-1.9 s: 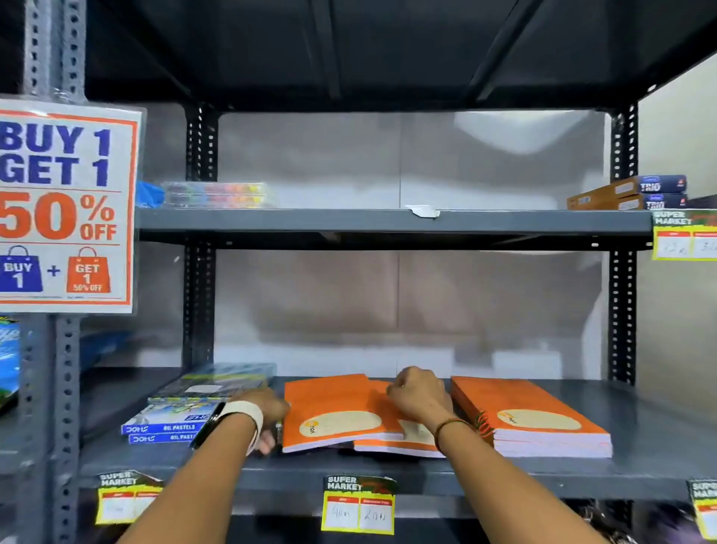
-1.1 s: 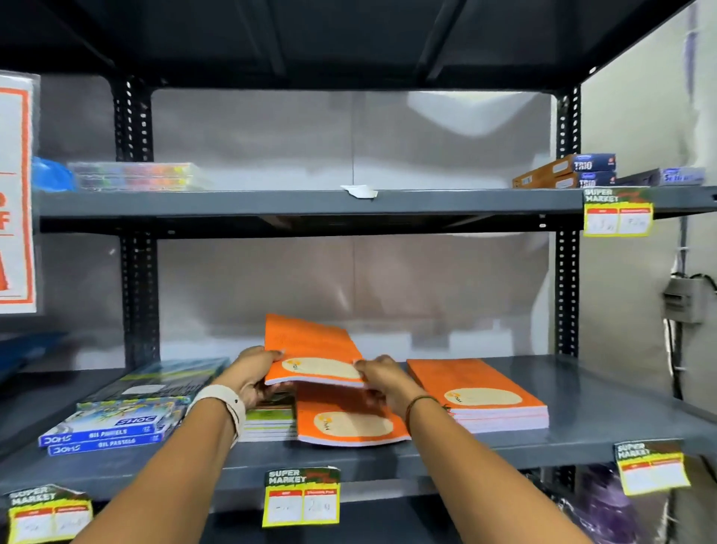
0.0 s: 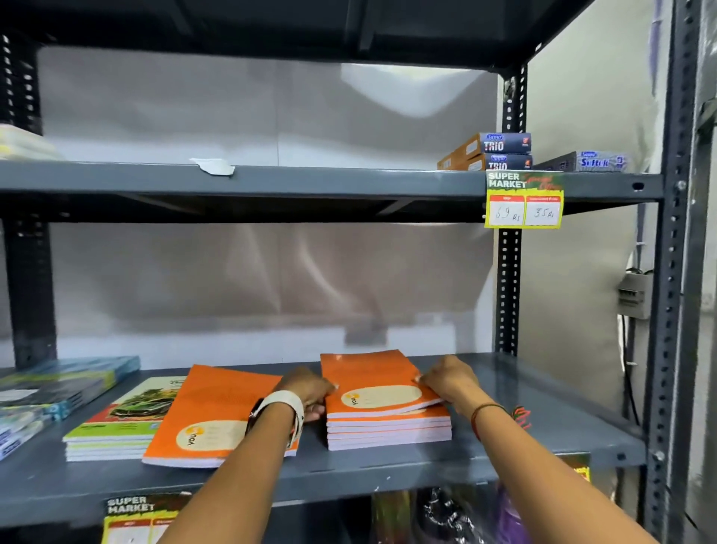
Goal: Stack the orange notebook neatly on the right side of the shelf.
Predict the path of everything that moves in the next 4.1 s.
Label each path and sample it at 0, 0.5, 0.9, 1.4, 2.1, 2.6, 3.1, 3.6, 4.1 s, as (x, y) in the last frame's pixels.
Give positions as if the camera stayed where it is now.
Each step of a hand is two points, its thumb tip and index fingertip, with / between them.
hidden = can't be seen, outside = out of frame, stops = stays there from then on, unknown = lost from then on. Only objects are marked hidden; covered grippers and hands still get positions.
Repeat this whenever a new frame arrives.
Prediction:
orange notebook: (375, 384) (375, 386) (363, 388) (354, 401) (354, 401) (354, 401) (354, 401) hidden hidden
orange notebook: (220, 413) (220, 413) (220, 413) (224, 415) (258, 345) (372, 366) (375, 379) (377, 381) (359, 382)
left hand: (337, 385)/(327, 396) (340, 387)/(330, 400) (327, 371)/(305, 396) (177, 408)/(152, 398) (230, 337)/(226, 345) (337, 373)/(326, 374) (340, 382)/(328, 394) (343, 380)/(332, 397) (262, 375)/(260, 382)
right hand: (412, 374)/(431, 385) (416, 383)/(437, 388) (421, 376)/(428, 370) (266, 411)/(284, 404) (308, 357)/(320, 349) (415, 364)/(421, 353) (414, 381)/(422, 370) (413, 383)/(427, 376) (339, 347)/(341, 340)

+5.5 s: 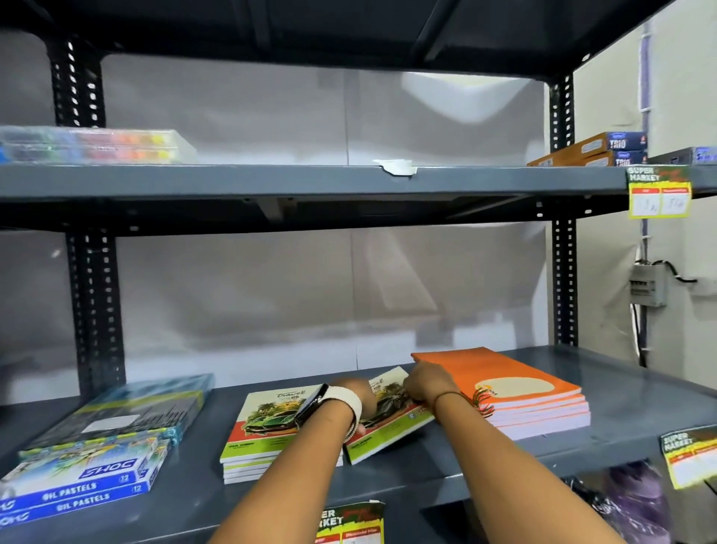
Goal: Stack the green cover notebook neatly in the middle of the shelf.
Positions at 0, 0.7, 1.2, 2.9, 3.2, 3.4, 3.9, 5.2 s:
green car-cover notebook: (387, 412) (295, 382) (276, 412) (285, 416) (286, 414) (282, 416) (282, 418) (276, 421)
stack of green car-cover notebooks: (269, 428) (269, 428) (269, 428) (293, 442) (290, 440) (287, 440) (287, 442) (278, 446)
left hand: (356, 401)/(357, 402) (263, 387)/(253, 392) (245, 409)/(231, 422) (235, 370)/(245, 391) (228, 371)/(251, 393) (225, 378)/(255, 401) (230, 380)/(248, 407) (275, 454)/(248, 406)
right hand: (412, 383)/(412, 370) (335, 374)/(343, 369) (317, 397)/(329, 393) (328, 349)/(329, 379) (335, 350)/(329, 369) (340, 359)/(313, 399) (332, 361)/(315, 397) (290, 461)/(315, 403)

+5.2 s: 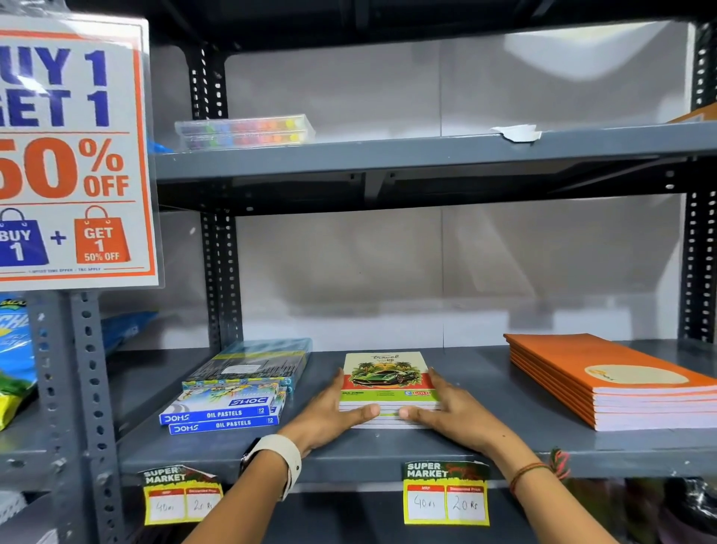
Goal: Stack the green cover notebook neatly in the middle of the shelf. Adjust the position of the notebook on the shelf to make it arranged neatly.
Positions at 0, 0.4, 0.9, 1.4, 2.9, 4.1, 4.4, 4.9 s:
orange notebook: (603, 363) (603, 363) (603, 363) (603, 363) (603, 363) (595, 371) (601, 368) (632, 364)
stack of orange notebooks: (605, 386) (605, 386) (605, 386) (605, 386) (605, 386) (611, 395) (615, 392) (644, 390)
left hand: (382, 409)/(351, 366) (381, 431)/(356, 372) (383, 408)/(351, 366) (326, 337)/(338, 365) (476, 284)/(463, 296) (517, 337)/(528, 347) (509, 326)/(539, 347) (527, 330)/(575, 361)
right hand: (399, 415)/(413, 370) (399, 424)/(412, 374) (400, 406)/(410, 368) (432, 334)/(413, 360) (592, 257)/(586, 274) (608, 314)/(592, 339) (620, 313)/(591, 343) (644, 317)/(611, 357)

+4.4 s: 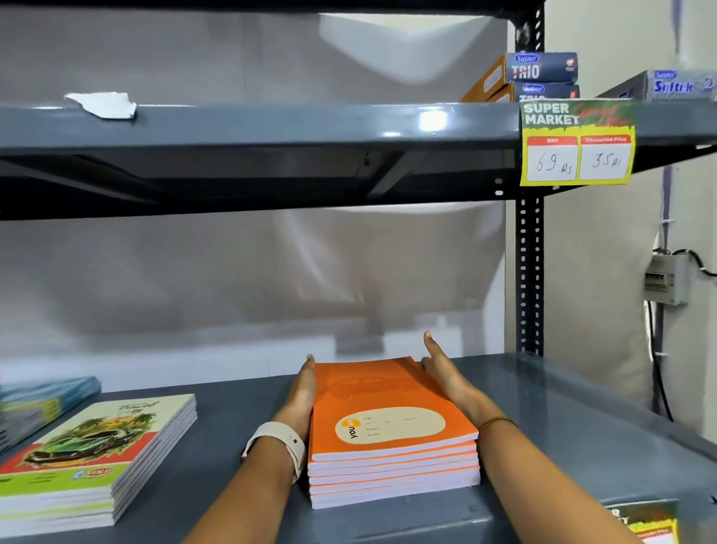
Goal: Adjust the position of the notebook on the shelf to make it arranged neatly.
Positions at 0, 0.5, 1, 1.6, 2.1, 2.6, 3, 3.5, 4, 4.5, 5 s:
orange notebook: (383, 405) (383, 410) (382, 408) (384, 409) (384, 409) (351, 409) stops
green car-cover notebook: (90, 444) (90, 444) (90, 444) (90, 444) (90, 444) (90, 444) (90, 444) (83, 443) (105, 445) (162, 445) (159, 442)
stack of green car-cover notebooks: (94, 470) (94, 470) (94, 470) (94, 470) (94, 470) (94, 470) (94, 470) (81, 474) (99, 478) (153, 480) (146, 474)
stack of orange notebooks: (389, 436) (389, 443) (388, 440) (390, 442) (390, 442) (361, 440) stops
left hand: (308, 354)/(335, 379) (299, 365)/(347, 401) (302, 367)/(350, 403) (294, 369)/(340, 389) (295, 367)/(348, 395) (200, 301)/(213, 324) (7, 329)/(32, 346) (40, 386)/(81, 407) (43, 383)/(110, 414) (94, 377)/(157, 410) (158, 290)/(173, 308)
right hand: (425, 335)/(409, 367) (432, 341)/(401, 389) (429, 341)/(408, 382) (442, 348)/(405, 398) (431, 346)/(414, 395) (313, 287)/(323, 298) (166, 338)/(194, 354) (145, 374)/(118, 422) (160, 370)/(185, 409) (217, 368)/(241, 404) (302, 264)/(322, 281)

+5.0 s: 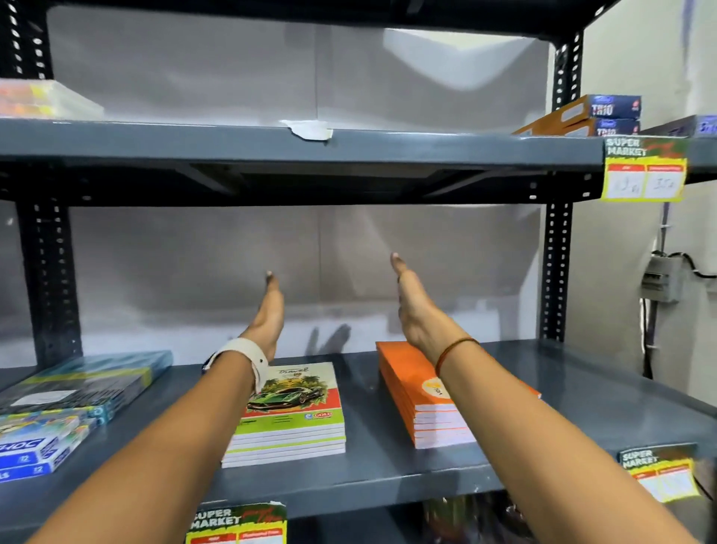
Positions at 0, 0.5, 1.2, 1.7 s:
orange notebook: (426, 377) (426, 377) (455, 371) (415, 375)
stack of orange notebooks: (430, 404) (430, 404) (462, 397) (419, 401)
left hand: (269, 273)/(265, 289) (371, 337)/(396, 358) (377, 336)/(412, 358) (374, 373)/(375, 366)
right hand: (390, 256)/(393, 271) (488, 319)/(472, 348) (481, 327)/(455, 363) (446, 330)/(418, 365)

